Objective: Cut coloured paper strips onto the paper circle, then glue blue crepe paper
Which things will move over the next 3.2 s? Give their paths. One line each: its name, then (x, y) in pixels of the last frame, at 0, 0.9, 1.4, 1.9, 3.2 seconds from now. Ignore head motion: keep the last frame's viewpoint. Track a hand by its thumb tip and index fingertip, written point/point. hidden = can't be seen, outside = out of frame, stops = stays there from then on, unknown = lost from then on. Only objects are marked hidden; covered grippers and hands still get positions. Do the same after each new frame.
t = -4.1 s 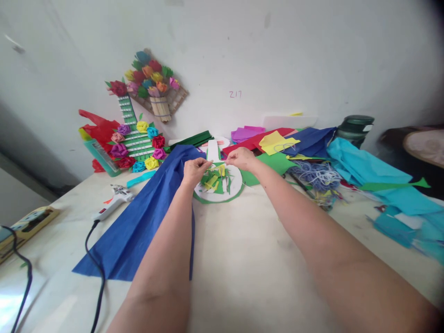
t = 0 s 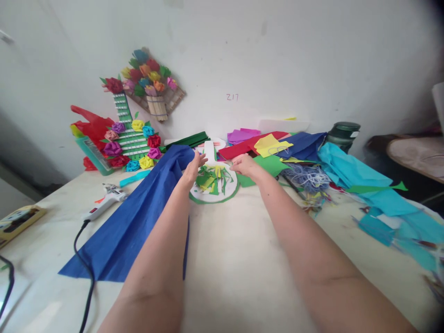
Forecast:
left hand: (195, 152)/(205, 155) (194, 157)/(203, 160) (189, 155)/(197, 157) (186, 155)/(196, 156) (205, 155)/(211, 155)
right hand: (231, 169)/(234, 171) (229, 171)/(227, 171) (223, 160)/(223, 162) (203, 157)/(210, 167) (245, 176)/(241, 175)

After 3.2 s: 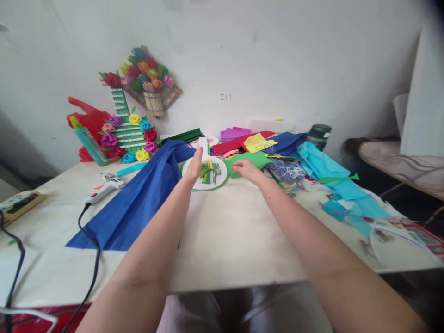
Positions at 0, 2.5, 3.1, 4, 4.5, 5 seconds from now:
slim dark pen-like tool: (273, 176) (267, 174) (256, 171) (175, 141) hidden hidden
left hand: (199, 148)/(204, 148) (267, 175)/(267, 180) (259, 173)/(256, 180) (176, 155)/(175, 156) (143, 172)/(142, 169) unknown

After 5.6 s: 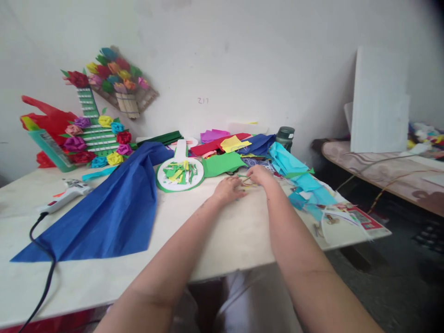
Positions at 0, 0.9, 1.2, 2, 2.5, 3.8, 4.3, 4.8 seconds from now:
thin wooden stick: hidden (237, 184) (233, 181) hidden hidden (232, 179) (231, 176) (220, 169)
left hand: (245, 194)/(242, 182) (230, 187)/(231, 186) (226, 184)/(226, 185) (231, 175)/(225, 183) (225, 171)/(224, 180) (227, 175)/(224, 183) (226, 174)/(223, 178) (200, 164)/(200, 168)
right hand: (252, 178)/(247, 177) (244, 179)/(241, 179) (239, 178)/(240, 179) (233, 181)/(231, 181) (227, 183)/(232, 183) (241, 181)/(237, 178) (239, 175)/(237, 175) (239, 174)/(239, 176)

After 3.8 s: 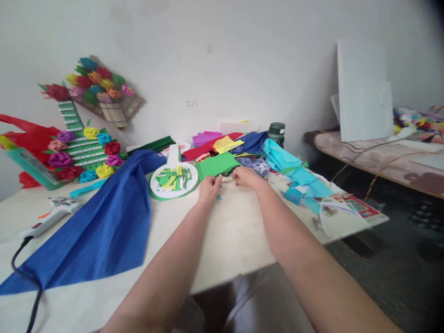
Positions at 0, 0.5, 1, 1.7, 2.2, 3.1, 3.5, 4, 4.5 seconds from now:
thin wooden stick: (227, 180) (226, 177) (215, 172) (221, 157) (218, 154) (209, 164) stops
left hand: (221, 177)/(219, 186) (220, 176)/(218, 181) (193, 169)/(193, 172) (221, 181)/(218, 177) (228, 182)/(222, 175) (241, 194)/(232, 177) stops
right hand: (237, 181)/(233, 179) (235, 176)/(232, 176) (234, 175)/(234, 177) (236, 166)/(236, 169) (225, 164)/(226, 164) (243, 168)/(242, 172) (239, 171)/(238, 175) (251, 173)/(255, 176) (253, 177)/(247, 172)

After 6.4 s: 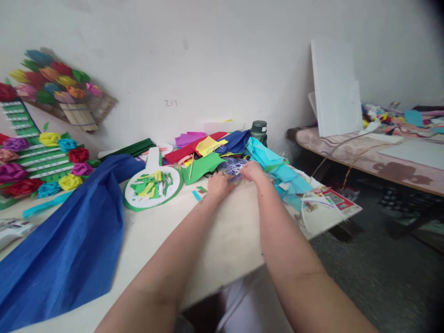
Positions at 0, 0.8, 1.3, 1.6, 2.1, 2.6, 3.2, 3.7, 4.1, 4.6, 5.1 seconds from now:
left hand: (236, 185)/(233, 177) (219, 175)/(223, 171) (236, 184)/(240, 180) (237, 184)/(239, 180) (236, 185)/(239, 180) (225, 181)/(231, 177) (231, 168)/(222, 159) (230, 163)/(229, 163) (230, 170)/(228, 164) (226, 166)/(225, 166) unknown

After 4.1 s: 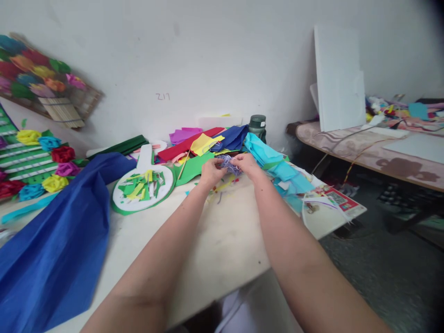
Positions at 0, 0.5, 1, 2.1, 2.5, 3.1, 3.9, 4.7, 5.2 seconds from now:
right hand: (230, 162)/(231, 163) (230, 160)/(231, 163) (229, 162)/(234, 164) (229, 165)/(232, 164) (235, 157)/(240, 161) (234, 156)/(240, 161) (239, 154)/(243, 159) (239, 153)/(244, 160) (242, 152)/(244, 158)

